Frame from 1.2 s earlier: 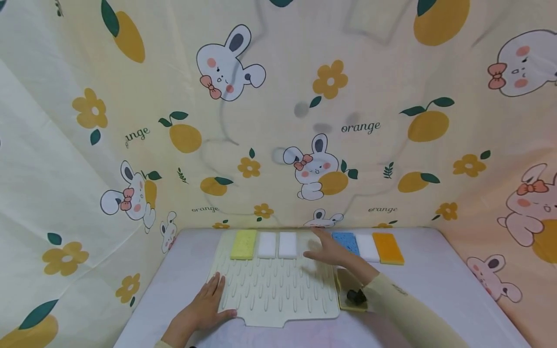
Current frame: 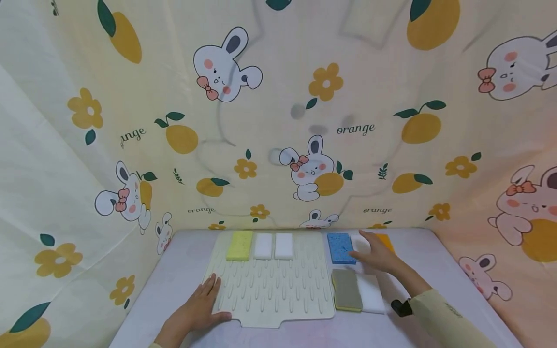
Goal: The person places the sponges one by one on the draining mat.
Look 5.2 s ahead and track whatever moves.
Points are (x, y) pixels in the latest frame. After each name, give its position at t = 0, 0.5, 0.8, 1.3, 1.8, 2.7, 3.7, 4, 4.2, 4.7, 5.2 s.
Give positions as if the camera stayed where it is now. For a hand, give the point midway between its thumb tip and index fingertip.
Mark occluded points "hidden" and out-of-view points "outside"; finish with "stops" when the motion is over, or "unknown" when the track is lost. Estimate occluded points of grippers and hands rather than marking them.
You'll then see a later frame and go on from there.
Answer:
orange sponge: (386, 245) (386, 245) (386, 245) (381, 248) (381, 247) (382, 247) (382, 241) (370, 240) (363, 240) (347, 241) (331, 243)
right hand: (359, 242) (375, 243) (380, 245) (387, 247) (386, 247) (386, 248) (386, 244) (374, 242) (367, 242) (351, 243) (335, 244)

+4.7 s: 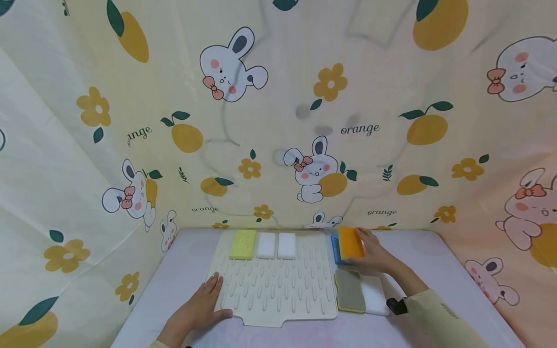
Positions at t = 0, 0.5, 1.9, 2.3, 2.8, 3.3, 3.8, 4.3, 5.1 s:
orange sponge: (351, 243) (334, 244) (313, 244) stops
right hand: (354, 244) (339, 245) (318, 245) (316, 245) (316, 246) (316, 245) (318, 245) (332, 250) (357, 271)

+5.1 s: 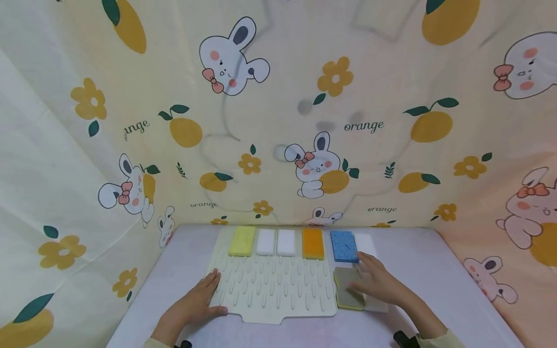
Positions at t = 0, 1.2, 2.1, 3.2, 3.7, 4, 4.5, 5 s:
white sponge: (374, 294) (374, 294) (374, 288) (344, 273) (325, 270) (314, 269) (294, 271) (278, 271)
right hand: (357, 269) (372, 286) (381, 290) (350, 273) (332, 270) (321, 269) (301, 271) (285, 271)

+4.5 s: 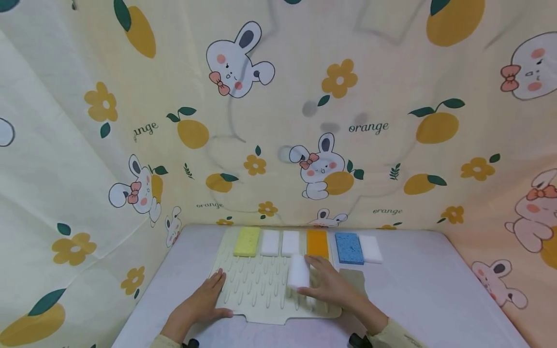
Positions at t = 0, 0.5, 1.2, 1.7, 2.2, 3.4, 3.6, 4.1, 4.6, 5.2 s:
white sponge: (298, 272) (283, 272) (267, 274) (256, 275) (247, 278) (240, 279) stops
right hand: (305, 272) (289, 272) (275, 273) (263, 276) (254, 277) (247, 279) (246, 279) (245, 278) (253, 274) (274, 269)

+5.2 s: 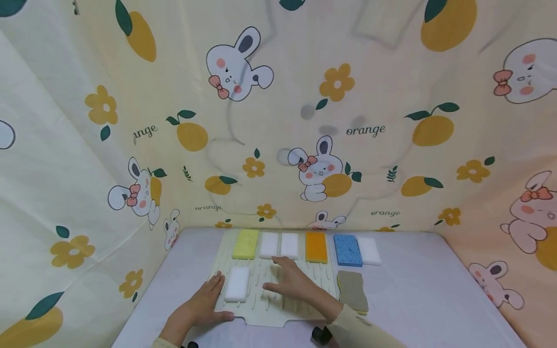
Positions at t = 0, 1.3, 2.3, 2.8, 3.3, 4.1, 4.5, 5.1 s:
gray and yellow scouring sponge: (352, 291) (352, 291) (352, 291) (352, 291) (353, 291) (349, 286) (342, 283) (326, 282)
right hand: (273, 271) (315, 276) (354, 285) (359, 289) (360, 291) (358, 284) (351, 282) (334, 281)

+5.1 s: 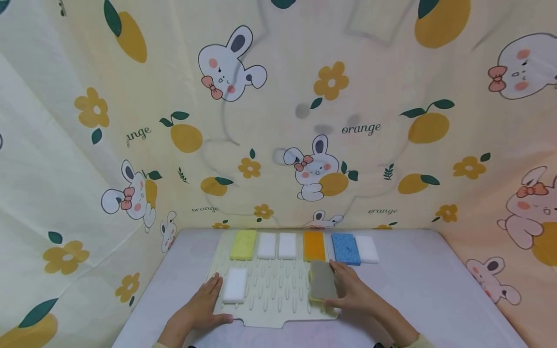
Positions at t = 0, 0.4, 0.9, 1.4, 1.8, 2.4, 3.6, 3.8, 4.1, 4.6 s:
gray and yellow scouring sponge: (323, 282) (309, 282) (291, 279) (278, 281) (267, 283) (262, 283) stops
right hand: (332, 280) (319, 279) (300, 278) (287, 279) (276, 281) (270, 280) (275, 281) (280, 280) (289, 277) (304, 272)

